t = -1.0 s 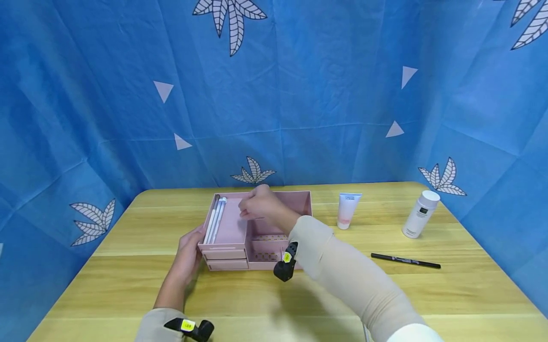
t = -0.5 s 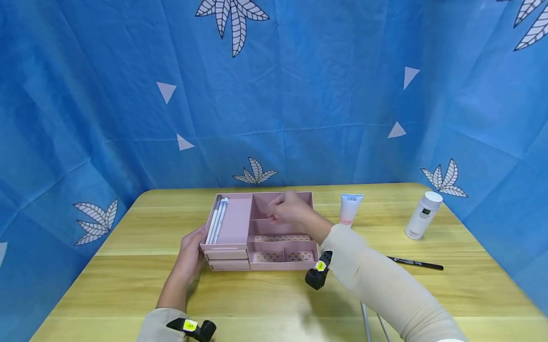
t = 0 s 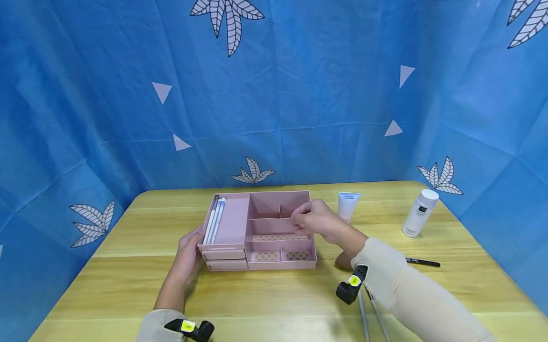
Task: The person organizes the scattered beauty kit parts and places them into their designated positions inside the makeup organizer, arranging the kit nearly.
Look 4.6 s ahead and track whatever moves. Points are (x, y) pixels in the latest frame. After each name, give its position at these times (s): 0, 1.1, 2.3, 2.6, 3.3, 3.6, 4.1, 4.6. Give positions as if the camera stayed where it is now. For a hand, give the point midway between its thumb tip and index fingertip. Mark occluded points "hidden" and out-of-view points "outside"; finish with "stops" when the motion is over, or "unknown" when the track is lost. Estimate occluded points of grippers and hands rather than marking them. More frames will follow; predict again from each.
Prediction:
thin beige makeup brush with small dark tip: (377, 312) (377, 312) (378, 311) (377, 311) (378, 309) (382, 309) (379, 302) (357, 273)
right hand: (294, 220) (353, 249) (370, 294) (370, 295) (372, 291) (375, 291) (370, 279) (348, 249)

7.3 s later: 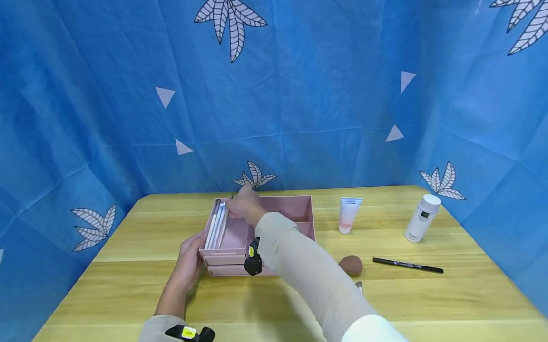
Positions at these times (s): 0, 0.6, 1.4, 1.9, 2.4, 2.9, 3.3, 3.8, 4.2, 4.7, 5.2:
white makeup brush with fluffy brown tip: (360, 292) (360, 292) (360, 292) (360, 292) (360, 292) (360, 292) (360, 292) (360, 292) (372, 322) stops
right hand: (235, 205) (235, 209) (237, 207) (251, 213) (274, 219) (297, 231) (318, 248) (344, 280) (363, 294) (363, 301) (362, 300)

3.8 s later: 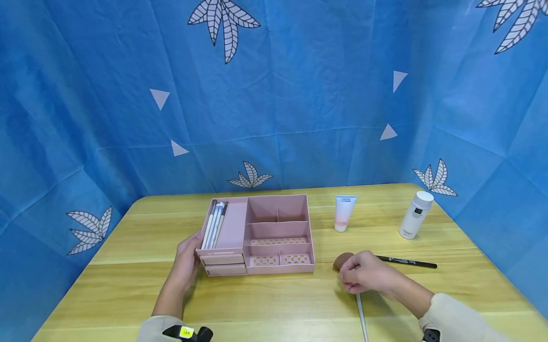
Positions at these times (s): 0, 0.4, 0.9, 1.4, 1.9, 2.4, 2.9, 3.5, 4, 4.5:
white makeup brush with fluffy brown tip: (361, 313) (361, 312) (363, 312) (364, 312) (365, 312) (361, 308) (344, 284) (315, 254) (283, 240) (255, 228)
right hand: (340, 276) (358, 289) (358, 296) (357, 296) (359, 296) (352, 290) (333, 260) (309, 230) (281, 220) (257, 211)

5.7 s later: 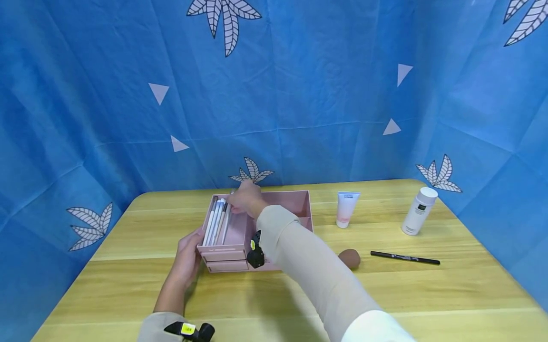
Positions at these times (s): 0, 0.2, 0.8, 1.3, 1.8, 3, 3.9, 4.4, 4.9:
right hand: (235, 198) (234, 201) (234, 204) (235, 204) (234, 203) (279, 202) (332, 224) (348, 237) (353, 245)

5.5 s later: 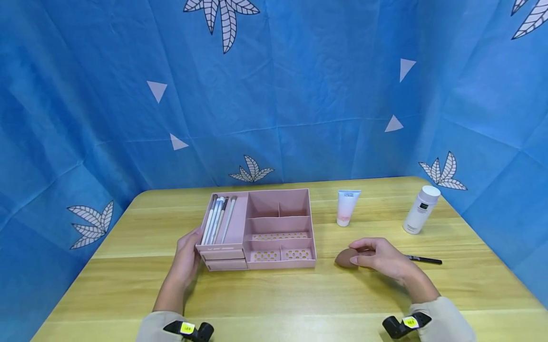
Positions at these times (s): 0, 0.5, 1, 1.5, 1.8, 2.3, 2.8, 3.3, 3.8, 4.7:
brown teardrop makeup sponge: (348, 257) (344, 252) (331, 246) (294, 248) (276, 246) (264, 251) stops
right hand: (350, 251) (349, 246) (338, 241) (300, 244) (282, 244) (268, 249) (266, 251) (278, 249) (327, 239) (421, 245)

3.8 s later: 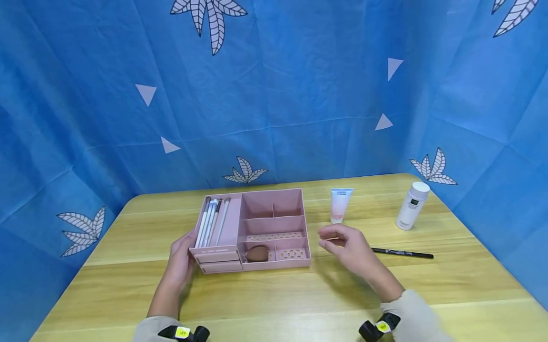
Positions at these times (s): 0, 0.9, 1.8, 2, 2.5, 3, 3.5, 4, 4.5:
black eyebrow pencil: (399, 253) (399, 253) (400, 253) (399, 254) (398, 251) (393, 247) (363, 243) (324, 234) (286, 234)
right hand: (320, 237) (412, 240) (420, 259) (418, 260) (420, 260) (412, 257) (383, 249) (347, 237) (310, 231)

